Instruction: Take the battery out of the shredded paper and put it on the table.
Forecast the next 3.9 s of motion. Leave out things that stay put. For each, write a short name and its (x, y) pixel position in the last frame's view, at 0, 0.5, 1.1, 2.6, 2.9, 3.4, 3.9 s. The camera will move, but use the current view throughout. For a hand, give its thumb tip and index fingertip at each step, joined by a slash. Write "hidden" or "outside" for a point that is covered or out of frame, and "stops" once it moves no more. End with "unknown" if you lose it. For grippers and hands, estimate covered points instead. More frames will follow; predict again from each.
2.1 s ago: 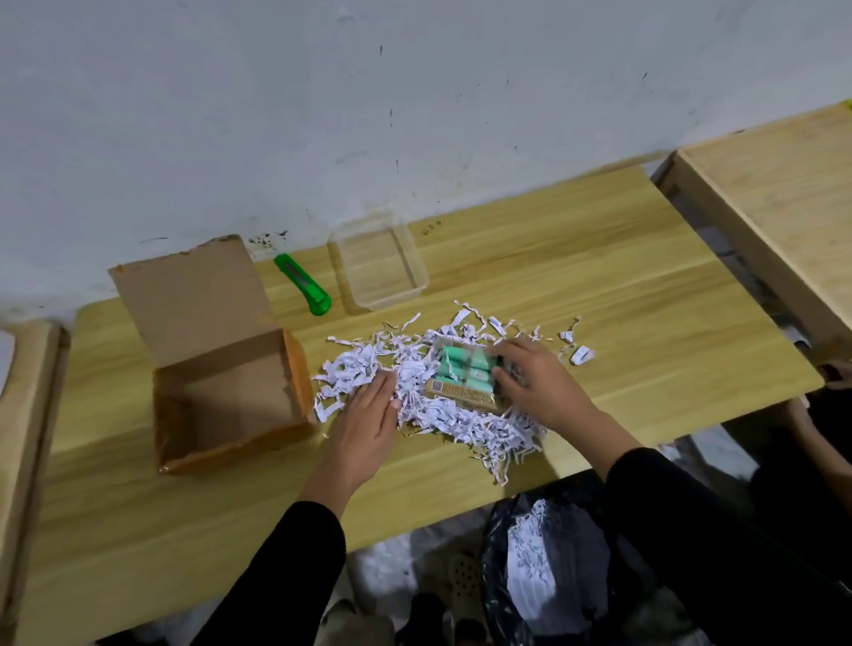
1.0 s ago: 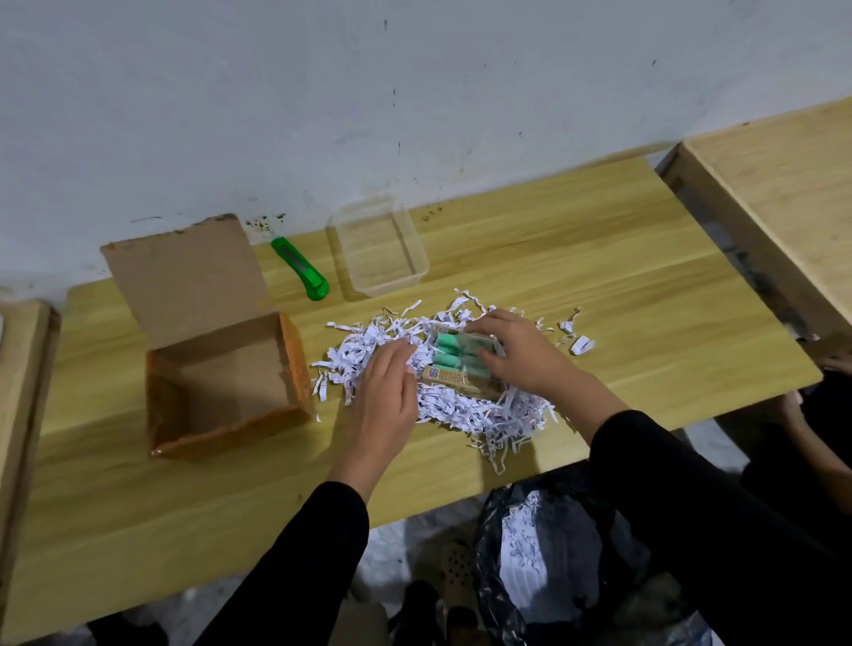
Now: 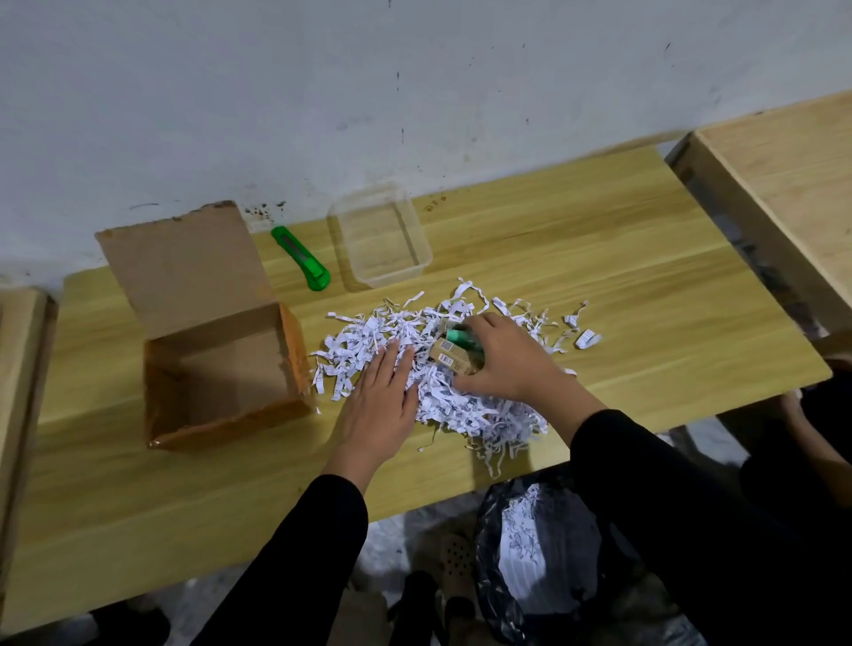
green battery pack: (459, 352) (467, 351) (469, 221) (449, 207) stops
green battery pack: (461, 333) (461, 333) (461, 333) (472, 327) (483, 248) (442, 230) (442, 241)
right hand: (451, 379)/(464, 324) (471, 368)/(470, 341) (473, 231)/(473, 217) (465, 349)/(476, 319) (474, 265)/(484, 240) (438, 243)/(456, 220) (446, 250)/(453, 235)

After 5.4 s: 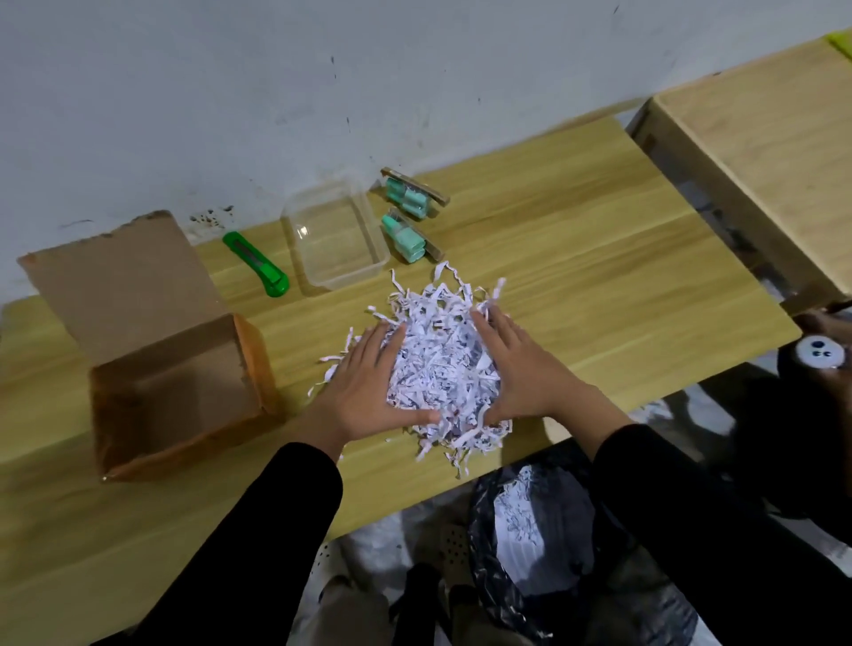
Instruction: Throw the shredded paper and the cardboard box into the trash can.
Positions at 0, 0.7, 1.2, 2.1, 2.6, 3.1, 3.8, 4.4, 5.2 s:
pile of white shredded paper: (439, 362) (434, 360) (478, 349) (600, 545) (560, 544) (522, 532) stops
small bunch of white paper scraps: hidden hidden hidden (446, 321) (446, 321) (446, 321) (446, 321) (433, 306) (449, 333)
left hand: (438, 418)/(403, 320) (422, 383)/(414, 338) (448, 367)/(452, 332) (643, 596)/(663, 535) (636, 585)/(645, 543) (621, 490)/(623, 471) (362, 422)/(351, 377) (408, 344)/(387, 304) (417, 347)/(411, 320)
right hand: (471, 425)/(473, 305) (445, 389)/(437, 330) (477, 376)/(480, 327) (653, 631)/(688, 574) (655, 616)/(679, 567) (664, 523)/(683, 478) (427, 419)/(510, 375) (421, 344)/(473, 287) (467, 295)/(467, 261)

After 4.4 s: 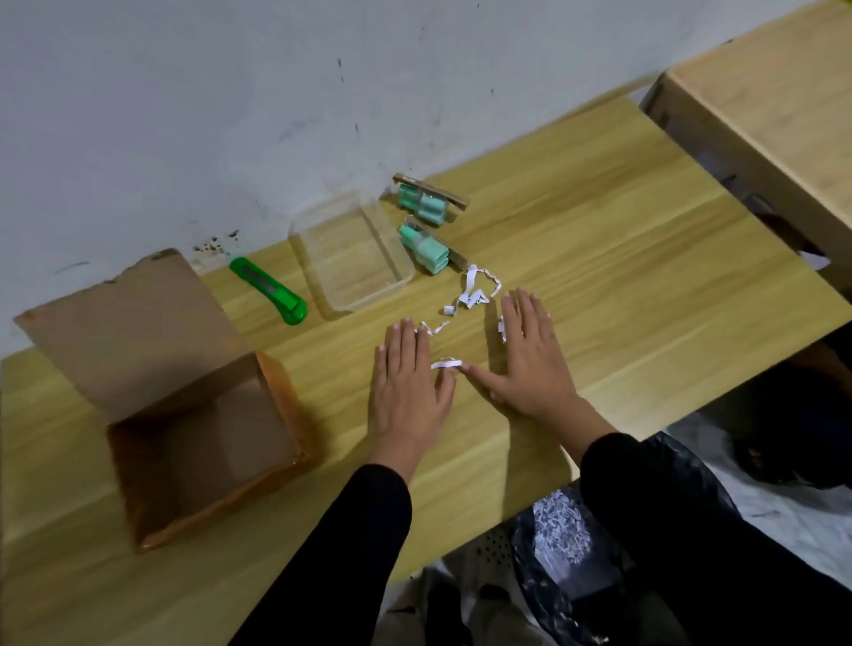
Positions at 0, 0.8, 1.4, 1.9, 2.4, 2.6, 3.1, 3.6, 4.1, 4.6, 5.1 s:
small bunch of white paper scraps: (466, 317) (483, 343) (499, 349) (478, 359) (421, 360) (410, 361) (421, 373) (553, 414) (667, 559) hidden hidden
left hand: (449, 363)/(418, 321) (455, 363)/(444, 335) (463, 362)/(458, 335) (388, 378)/(364, 354) (380, 387)/(364, 353) (377, 388)/(365, 354) (377, 391)/(362, 357) (419, 400)/(414, 369) (477, 419)/(471, 379) (480, 419)/(475, 379) (165, 394)/(132, 357)
right hand: (462, 363)/(507, 294) (503, 303)/(498, 266) (525, 390)/(537, 327) (471, 426)/(515, 317) (391, 411)/(413, 320) (391, 397)/(394, 338) (415, 384)/(416, 382) (558, 437)/(555, 430) (681, 561)/(698, 539) (706, 526)/(721, 496) (333, 376)/(338, 326)

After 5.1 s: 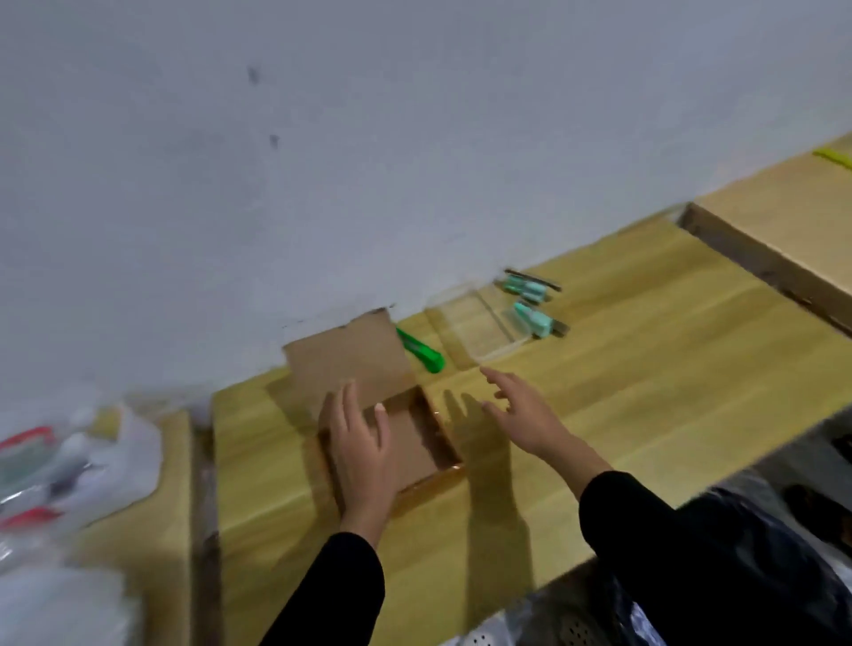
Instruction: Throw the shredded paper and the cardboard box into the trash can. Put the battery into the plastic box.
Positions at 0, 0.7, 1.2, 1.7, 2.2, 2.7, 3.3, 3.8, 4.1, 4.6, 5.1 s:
green battery pack: (528, 285) (528, 285) (528, 285) (528, 285) (528, 285) (528, 285) (528, 285) (511, 278) (509, 279) (514, 281) (481, 279)
green battery pack: (537, 320) (537, 320) (537, 320) (537, 320) (537, 320) (537, 320) (537, 320) (513, 304) (510, 305) (517, 301) (488, 303)
open brown cardboard box: (397, 446) (482, 384) (829, 567) (708, 610) (673, 615) (673, 615) hidden hidden hidden hidden hidden
left hand: (378, 404)/(351, 380) (416, 372)/(404, 342) (832, 502)/(828, 457) (775, 554)/(754, 520) (821, 544)/(795, 512) (638, 351)/(619, 333) (454, 316)/(430, 312) (454, 323)/(436, 313) stops
right hand: (481, 400)/(480, 365) (542, 376)/(543, 331) outside outside outside (742, 394)/(763, 366) (530, 324)/(554, 263) (511, 313)/(524, 267) (508, 317)/(519, 270) (515, 309)/(523, 272) (489, 312)/(490, 267)

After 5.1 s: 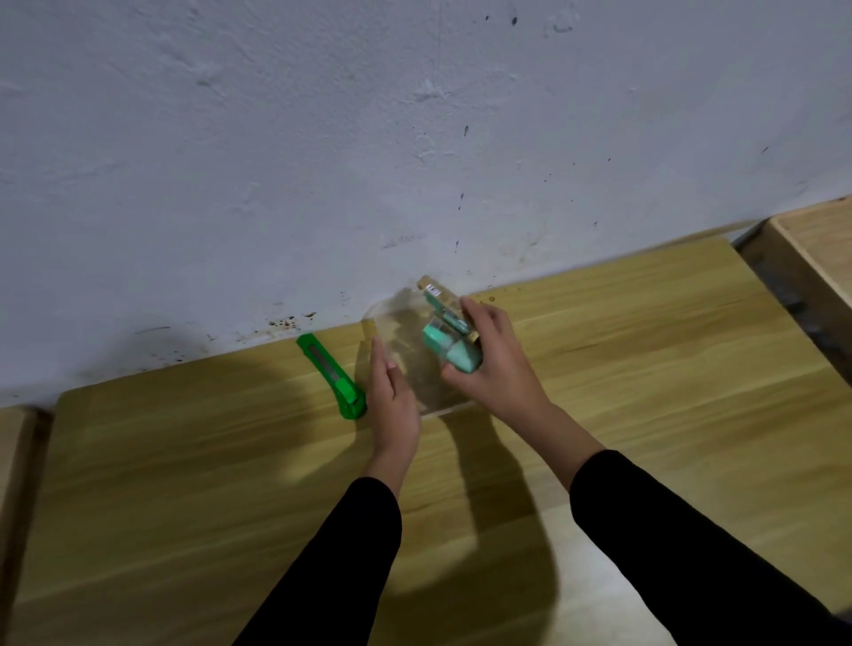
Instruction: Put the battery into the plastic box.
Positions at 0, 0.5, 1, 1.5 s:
green battery pack: (449, 308) (414, 331) (413, 327) (417, 323)
green battery pack: (451, 345) (413, 359) (412, 359) (404, 344)
right hand: (444, 365)/(464, 296) (409, 368)/(426, 320) (420, 381)/(427, 321) (404, 367)/(429, 319)

